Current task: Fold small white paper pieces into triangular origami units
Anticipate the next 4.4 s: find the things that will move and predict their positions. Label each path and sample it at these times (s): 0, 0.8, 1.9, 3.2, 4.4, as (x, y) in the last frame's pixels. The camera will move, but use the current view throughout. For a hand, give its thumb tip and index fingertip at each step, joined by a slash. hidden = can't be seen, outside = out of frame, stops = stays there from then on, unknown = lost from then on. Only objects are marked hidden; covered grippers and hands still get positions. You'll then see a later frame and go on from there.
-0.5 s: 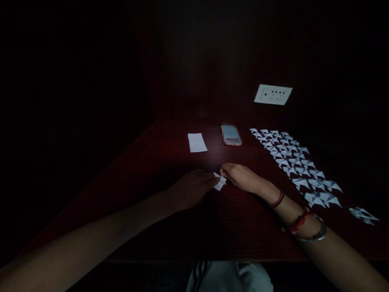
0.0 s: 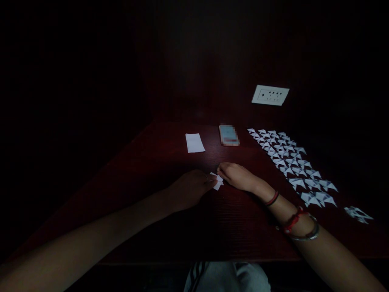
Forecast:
small folded white paper: (217, 181) (218, 181) (215, 181) (209, 181) (206, 180)
left hand: (206, 188)/(220, 183) (205, 188)/(220, 182) (198, 185)/(218, 181) (191, 182)/(214, 183) (198, 184)/(210, 182)
right hand: (219, 173)/(220, 175) (218, 171)/(220, 172) (219, 176)/(216, 173) (224, 181)/(214, 182) (220, 182)/(209, 181)

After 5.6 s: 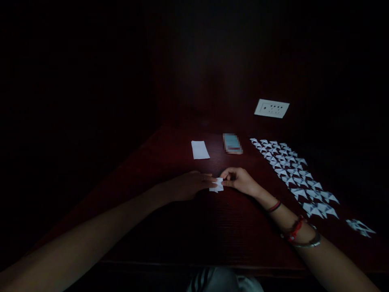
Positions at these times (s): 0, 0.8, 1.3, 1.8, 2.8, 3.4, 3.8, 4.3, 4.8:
left hand: (198, 188)/(219, 186) (197, 185)/(221, 184) (198, 184)/(221, 184) (203, 184)/(222, 185) (200, 184)/(221, 187) (210, 188)/(224, 188) (210, 190)/(225, 188) (211, 189)/(226, 188) (206, 187)/(224, 188)
right hand: (222, 183)/(221, 179) (225, 182)/(223, 186) (227, 183)/(224, 188) (228, 184)/(223, 185) (230, 182)/(220, 179) (228, 180)/(226, 183) (226, 180)/(226, 182) (225, 179)/(225, 181) (229, 180)/(225, 181)

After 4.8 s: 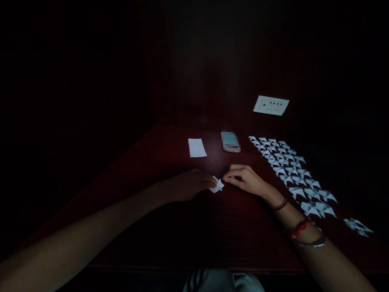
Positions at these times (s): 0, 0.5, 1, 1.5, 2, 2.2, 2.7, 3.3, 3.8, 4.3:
right hand: (227, 180)/(222, 181) (227, 186)/(222, 187) (229, 186)/(219, 188) (227, 189)/(219, 185) (226, 188)/(217, 184) (225, 185)/(217, 184) (223, 184)/(218, 183) (224, 187)/(217, 182) (225, 187)/(218, 179) (227, 190)/(218, 179)

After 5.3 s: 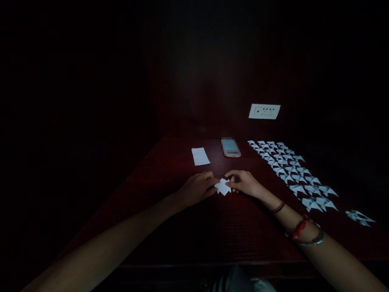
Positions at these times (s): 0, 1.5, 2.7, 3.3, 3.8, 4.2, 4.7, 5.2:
left hand: (218, 189)/(220, 184) (215, 196)/(223, 189) (213, 194)/(219, 190) (212, 196)/(219, 193) (211, 192)/(217, 189) (215, 196)/(218, 188) (214, 193)/(220, 188) (216, 197)/(222, 193)
right hand: (226, 184)/(224, 178) (236, 195)/(228, 194) (226, 188)/(224, 190) (226, 198)/(221, 198) (229, 195)/(221, 187) (226, 193)/(220, 192) (227, 198)/(220, 190) (223, 196)/(218, 197)

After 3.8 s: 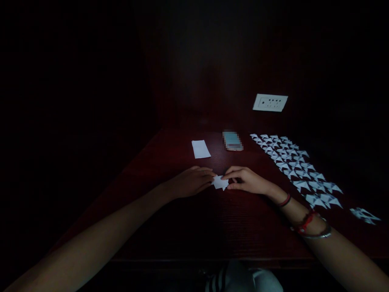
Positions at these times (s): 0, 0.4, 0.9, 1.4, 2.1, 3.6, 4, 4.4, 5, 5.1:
left hand: (211, 185)/(217, 182) (215, 189)/(218, 181) (213, 185)/(220, 181) (216, 190)/(222, 186) (215, 188)/(222, 187) (211, 194)/(222, 189) (211, 194)/(220, 187) (209, 193)/(221, 191) (202, 203)/(220, 193) (201, 205)/(219, 193)
right hand: (229, 188)/(221, 180) (226, 186)/(221, 185) (228, 191)/(220, 182) (223, 189)/(218, 190) (222, 184)/(222, 188) (222, 187)/(219, 190) (221, 188)/(223, 191) (221, 188)/(223, 191) (223, 194)/(220, 193) (223, 194)/(220, 193)

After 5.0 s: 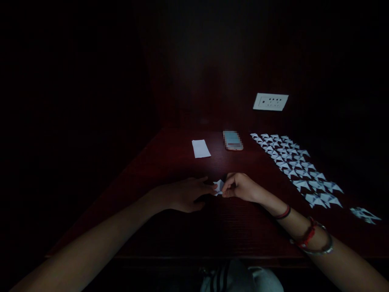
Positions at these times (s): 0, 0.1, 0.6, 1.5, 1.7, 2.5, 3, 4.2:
left hand: (203, 205)/(220, 194) (202, 207)/(220, 194) (205, 209)/(221, 193) (211, 202)/(220, 197) (211, 199)/(221, 199) (208, 198)/(222, 196) (207, 201)/(224, 197) (209, 198)/(224, 197)
right hand: (223, 196)/(221, 194) (224, 195)/(221, 195) (225, 194)/(221, 196) (226, 192)/(224, 195) (226, 191)/(224, 194) (226, 194)/(224, 195) (231, 193)/(225, 198) (228, 197)/(224, 195)

